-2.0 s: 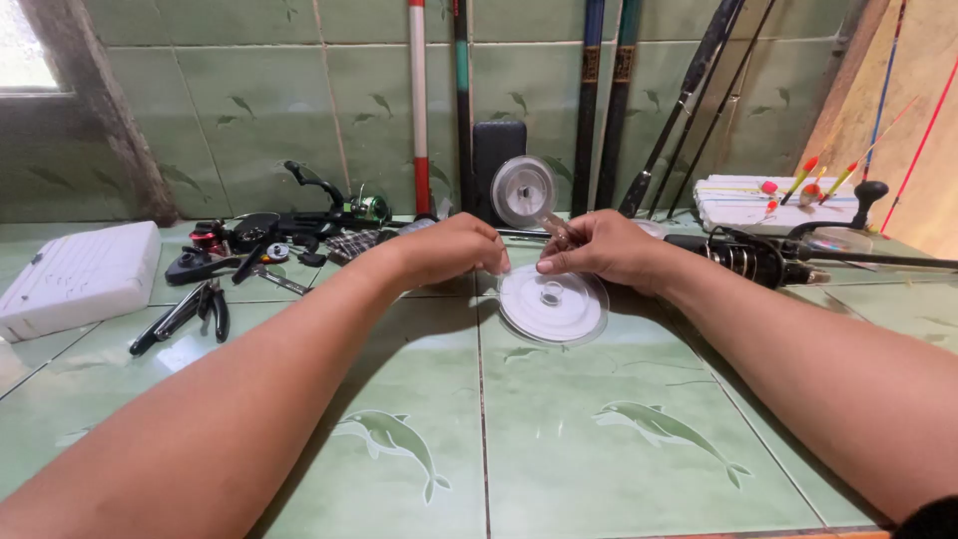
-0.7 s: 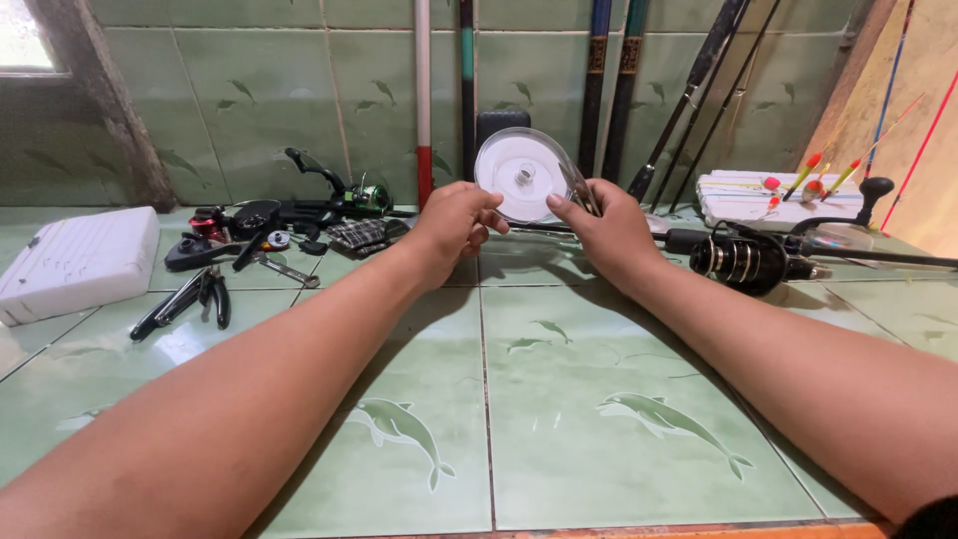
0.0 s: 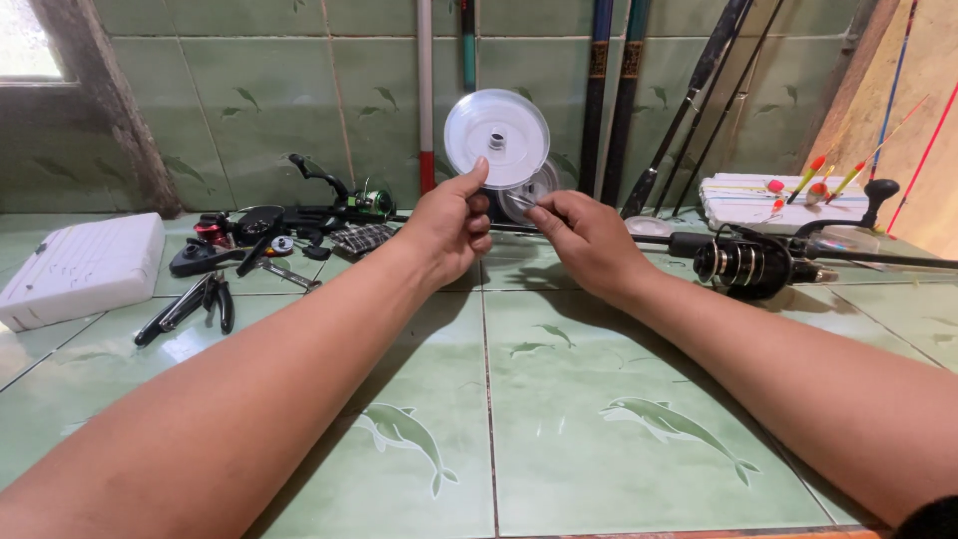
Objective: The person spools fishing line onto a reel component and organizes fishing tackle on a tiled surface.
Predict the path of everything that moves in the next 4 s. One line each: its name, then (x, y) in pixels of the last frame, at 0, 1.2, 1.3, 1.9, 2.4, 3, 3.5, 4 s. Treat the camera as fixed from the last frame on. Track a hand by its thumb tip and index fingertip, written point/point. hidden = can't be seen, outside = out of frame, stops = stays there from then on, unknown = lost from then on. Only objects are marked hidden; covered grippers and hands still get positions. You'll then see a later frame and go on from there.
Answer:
clear flat spool of white fishing line: (497, 139) (497, 145) (502, 144) (514, 148) (527, 151) (501, 137) (486, 134) (510, 138)
left hand: (488, 155)/(482, 184) (477, 150)/(474, 172) (482, 152)/(478, 175) (496, 158)/(495, 187) (510, 172)/(499, 194) (487, 161)/(483, 181) (479, 156)/(469, 174) (498, 162)/(485, 177)
right hand: (531, 204)/(529, 216) (531, 212)/(524, 241) (534, 204)/(529, 237) (533, 205)/(537, 235) (533, 207)/(537, 234) (533, 218)/(535, 237) (532, 210)/(529, 224) (546, 196)/(532, 217)

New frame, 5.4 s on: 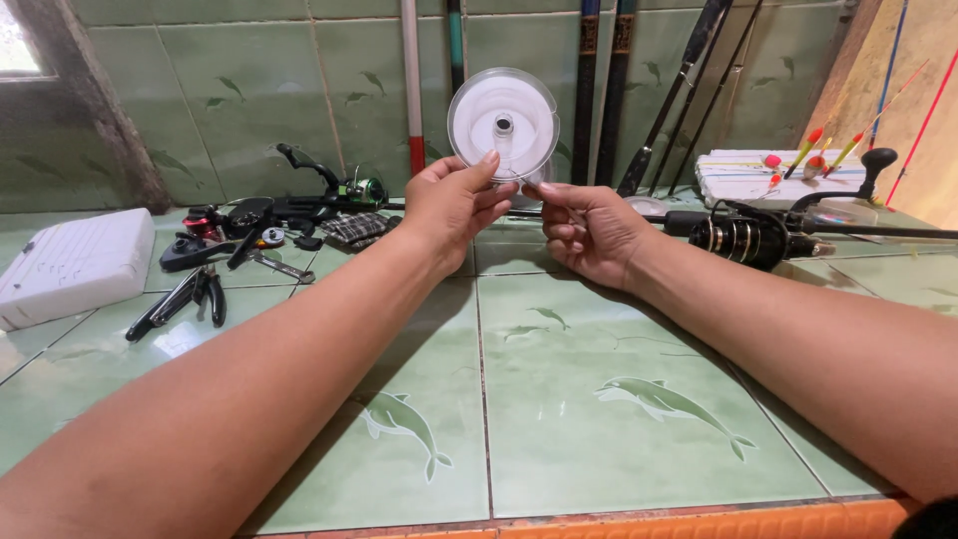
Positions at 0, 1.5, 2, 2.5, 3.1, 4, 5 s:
clear flat spool of white fishing line: (503, 124) (506, 120) (503, 124) (483, 103) (478, 107) (513, 107) (501, 119)
left hand: (491, 152)/(476, 165) (494, 148)/(483, 166) (492, 146)/(482, 167) (471, 127)/(463, 148) (478, 136)/(460, 152) (515, 150)/(487, 150) (500, 160)/(484, 156)

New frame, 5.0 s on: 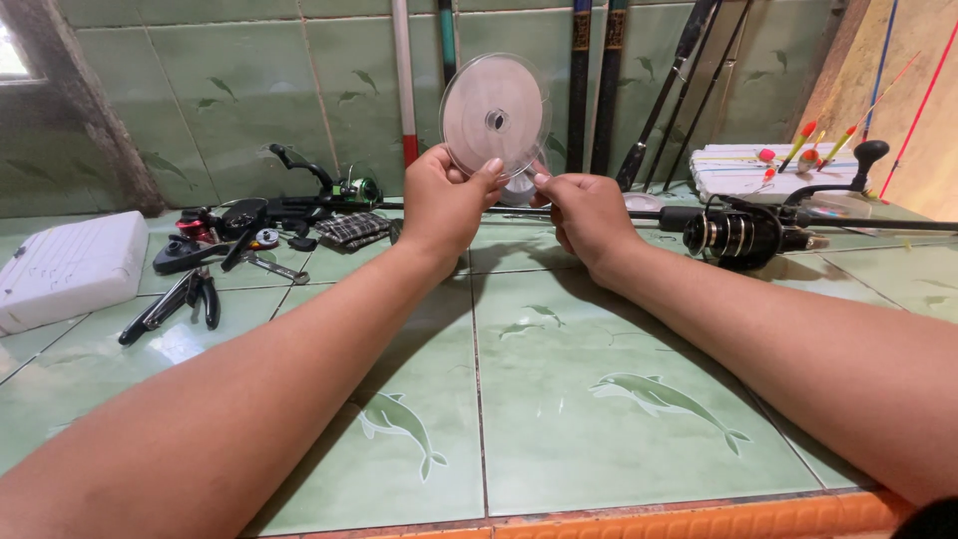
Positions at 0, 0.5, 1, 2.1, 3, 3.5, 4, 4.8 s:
clear flat spool of white fishing line: (495, 117) (500, 123) (504, 129) (508, 135) (476, 139) (498, 159) (501, 160) (503, 153)
left hand: (494, 158)/(479, 154) (504, 166)/(485, 157) (507, 173)/(491, 161) (507, 177)/(489, 176) (484, 174)/(468, 170) (499, 188)/(486, 173) (502, 181)/(492, 182) (502, 174)/(490, 174)
right hand: (543, 180)/(536, 204) (543, 183)/(536, 205) (538, 186)/(534, 210) (533, 190)/(528, 212) (534, 193)/(527, 214) stops

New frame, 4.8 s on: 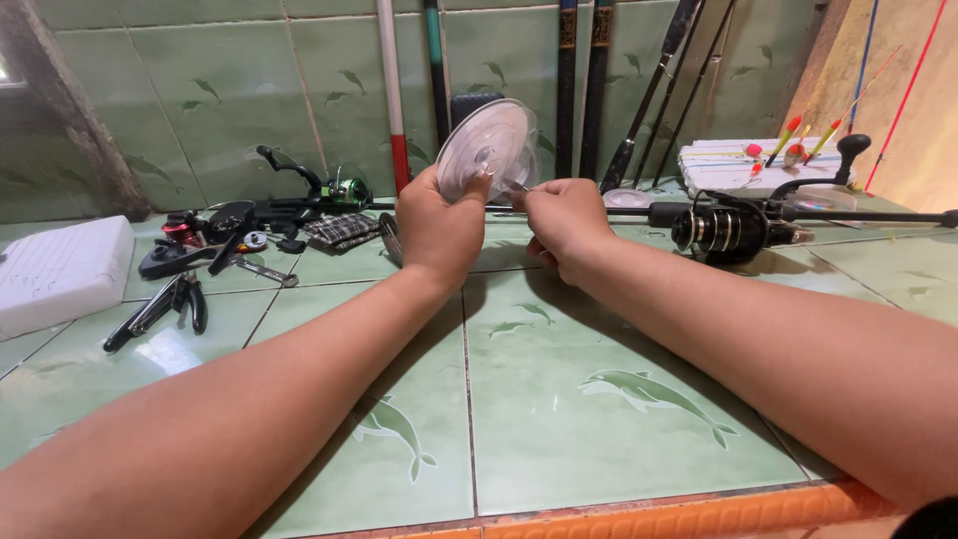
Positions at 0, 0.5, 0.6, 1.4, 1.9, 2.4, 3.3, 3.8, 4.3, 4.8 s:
clear flat spool of white fishing line: (486, 153) (451, 132) (445, 136) (417, 134) (458, 151) (473, 149) (471, 148) (476, 150) (478, 157) (474, 167)
small metal line clipper: (515, 189) (501, 206) (504, 199) (517, 217) (527, 230) stops
left hand: (486, 174)/(474, 174) (458, 152)/(451, 155) (452, 155)/(444, 158) (424, 151)/(414, 158) (465, 166)/(454, 168) (478, 165)/(469, 166) (474, 166)/(469, 168) (479, 171)/(474, 175) (479, 166)/(472, 171) (471, 176)/(463, 184)
right hand: (519, 198)/(520, 208) (512, 212)/(517, 226) (518, 209)/(518, 221) (550, 205)/(546, 207) (508, 190)/(505, 190) (508, 198)/(505, 207) (501, 216)/(496, 208) (521, 196)/(518, 202) (511, 207)/(520, 212) (528, 192)/(517, 182)

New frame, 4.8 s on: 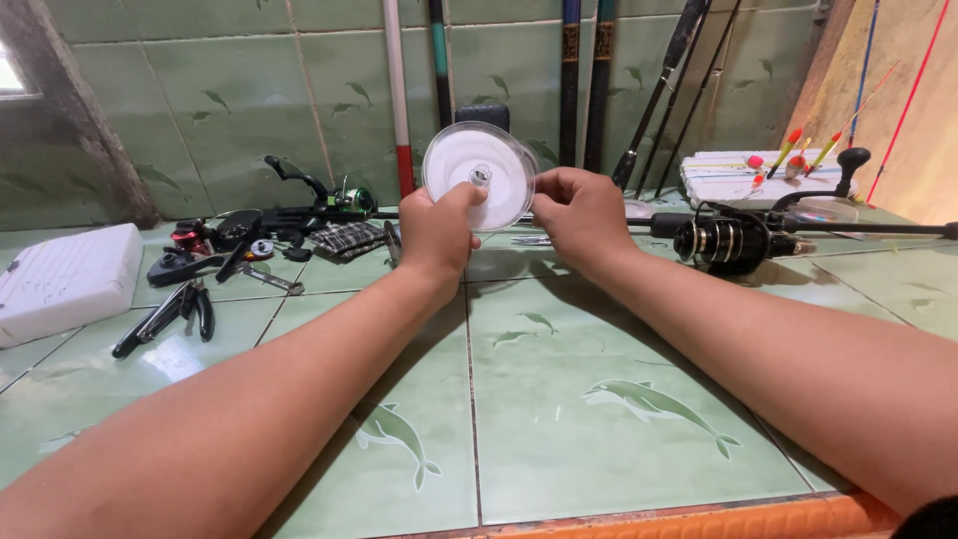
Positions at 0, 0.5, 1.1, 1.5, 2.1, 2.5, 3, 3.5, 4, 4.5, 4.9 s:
clear flat spool of white fishing line: (479, 175) (508, 208) (528, 217) (554, 186) hidden hidden hidden (538, 220) stops
black spool of gray braided line: (394, 243) (394, 243) (394, 243) hidden hidden hidden (428, 265) (403, 234) (413, 210) (436, 204) (411, 203)
left hand: (476, 184)/(468, 192) (482, 169)/(482, 193) (477, 166)/(486, 219) (437, 152)/(437, 214) (468, 159)/(466, 209) (473, 161)/(454, 207) (457, 219)/(455, 224) (440, 252)/(404, 212) (445, 214)/(409, 178) (442, 164)/(428, 188) (430, 176)/(370, 173)
right hand: (532, 200)/(521, 191) (543, 189)/(538, 187) (545, 177)/(540, 171) (589, 181)/(592, 169) (551, 196)/(530, 174) (514, 206)/(502, 218) (518, 213)/(520, 214) (564, 185)/(563, 176) (557, 192)/(535, 167) (495, 225)/(481, 237) (498, 223)/(478, 229)

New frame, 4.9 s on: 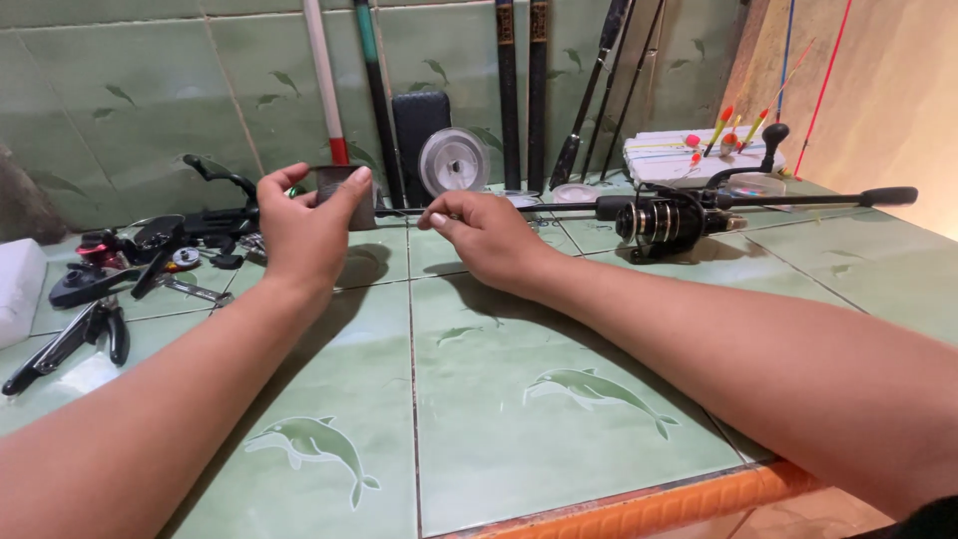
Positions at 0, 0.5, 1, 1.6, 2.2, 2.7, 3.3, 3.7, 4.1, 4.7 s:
black spool of gray braided line: (344, 198) (409, 227) (402, 235) (376, 188) (317, 181) (273, 164) (241, 168) (236, 165) (217, 165) (206, 166)
left hand: (364, 169)/(302, 167) (421, 203)/(421, 183) (416, 240)/(388, 204) (347, 155)/(376, 180) (337, 178)/(325, 187) (319, 159)/(278, 173) (278, 184)/(218, 157) (273, 183)/(212, 153) (249, 183)/(188, 150) (232, 187)/(173, 154)
right hand: (437, 214)/(418, 221) (449, 224)/(446, 231) (436, 204)/(439, 214) (427, 233)/(430, 251) (460, 213)/(454, 213) (453, 235)/(446, 232) (461, 230)/(472, 234) (464, 233)/(472, 235) (447, 244)/(459, 247) (418, 245)/(425, 248)

